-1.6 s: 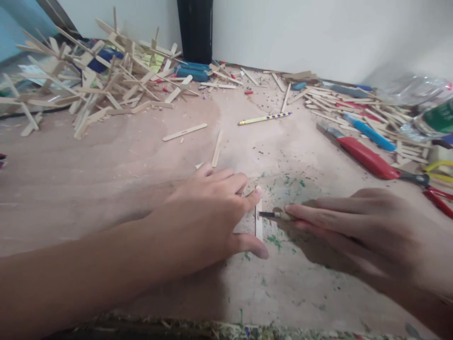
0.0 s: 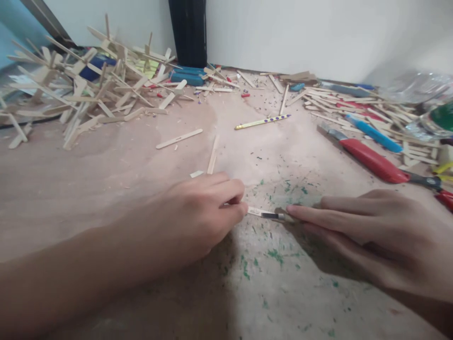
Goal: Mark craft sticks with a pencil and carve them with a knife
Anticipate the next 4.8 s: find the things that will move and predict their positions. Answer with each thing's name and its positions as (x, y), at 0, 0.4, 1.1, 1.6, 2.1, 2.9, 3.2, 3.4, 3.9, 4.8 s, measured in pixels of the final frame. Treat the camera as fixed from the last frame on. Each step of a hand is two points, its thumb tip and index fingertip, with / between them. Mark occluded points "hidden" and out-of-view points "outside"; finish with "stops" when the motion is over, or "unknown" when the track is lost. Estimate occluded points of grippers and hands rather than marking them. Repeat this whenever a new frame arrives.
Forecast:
slim craft knife with dark blade: (285, 217) (281, 215) (280, 215) (276, 215) (276, 214) (274, 213) stops
left hand: (229, 206)/(241, 217) (223, 222)/(225, 233) (218, 222)/(222, 235) (221, 218)/(220, 236) (218, 220)/(217, 239) (213, 221)/(224, 231) (213, 224)/(225, 231) (212, 223)/(225, 233) (213, 223)/(225, 231) (215, 222)/(222, 233)
right hand: (321, 228)/(284, 219) (315, 223)/(285, 220) (315, 220)/(285, 219) (313, 221)/(287, 219) (306, 222)/(276, 211) (300, 222)/(275, 213) (301, 225)/(274, 215) (298, 224)/(273, 211) (296, 226)/(274, 208) (295, 224)/(275, 210)

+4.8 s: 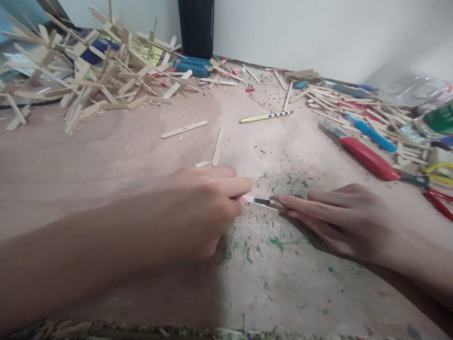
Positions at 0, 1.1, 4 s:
wooden craft stick: (251, 200) (252, 201) (272, 220)
left hand: (221, 210)/(227, 221) (222, 210)/(228, 222) (244, 210)/(254, 219)

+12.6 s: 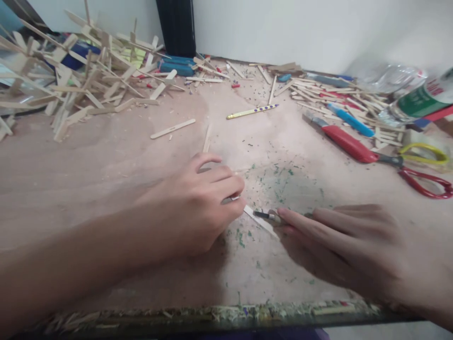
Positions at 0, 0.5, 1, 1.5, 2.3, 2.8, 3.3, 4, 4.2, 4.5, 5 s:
left hand: (236, 208)/(237, 211) (234, 212)/(240, 214) (236, 220)/(234, 227) (233, 225)/(229, 229) (228, 228)/(218, 240) (228, 224)/(218, 239) (231, 216)/(220, 236) (228, 221)/(216, 241) (230, 220)/(215, 243) (230, 220)/(218, 240) (235, 221)/(232, 234)
right hand: (293, 234)/(280, 215) (304, 231)/(287, 215) (300, 227)/(287, 213) (293, 224)/(280, 211) (292, 223)/(279, 211) (294, 223)/(284, 213) (316, 243)/(291, 213) (310, 241)/(289, 214) (299, 229)/(287, 214) (297, 228)/(285, 213) (291, 223)/(282, 210)

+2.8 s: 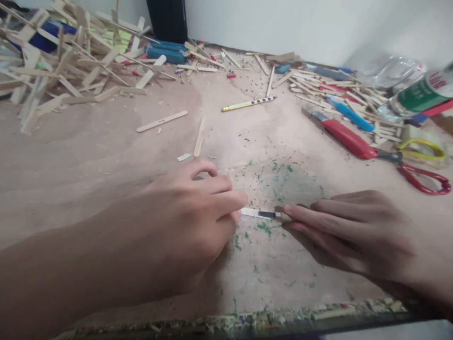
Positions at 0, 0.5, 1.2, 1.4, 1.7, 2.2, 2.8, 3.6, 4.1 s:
left hand: (223, 226)/(212, 242) (226, 217)/(215, 239) (223, 223)/(210, 245) (225, 222)/(209, 247) (225, 222)/(212, 244) (231, 223)/(227, 236) (229, 220)/(224, 234) (232, 221)/(221, 237) (226, 219)/(217, 240)
right hand: (294, 223)/(283, 212) (318, 245)/(291, 212) (311, 243)/(290, 213) (300, 230)/(287, 213) (298, 228)/(285, 213) (291, 223)/(281, 209) (291, 222)/(280, 210) (288, 225)/(274, 209) (294, 221)/(281, 208)

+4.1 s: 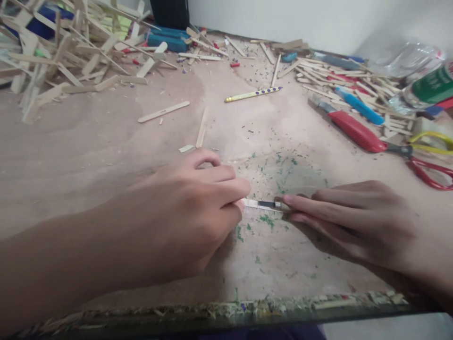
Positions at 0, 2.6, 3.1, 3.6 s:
left hand: (229, 210)/(220, 231) (240, 210)/(239, 220) (230, 223)/(237, 226) (222, 221)/(232, 223)

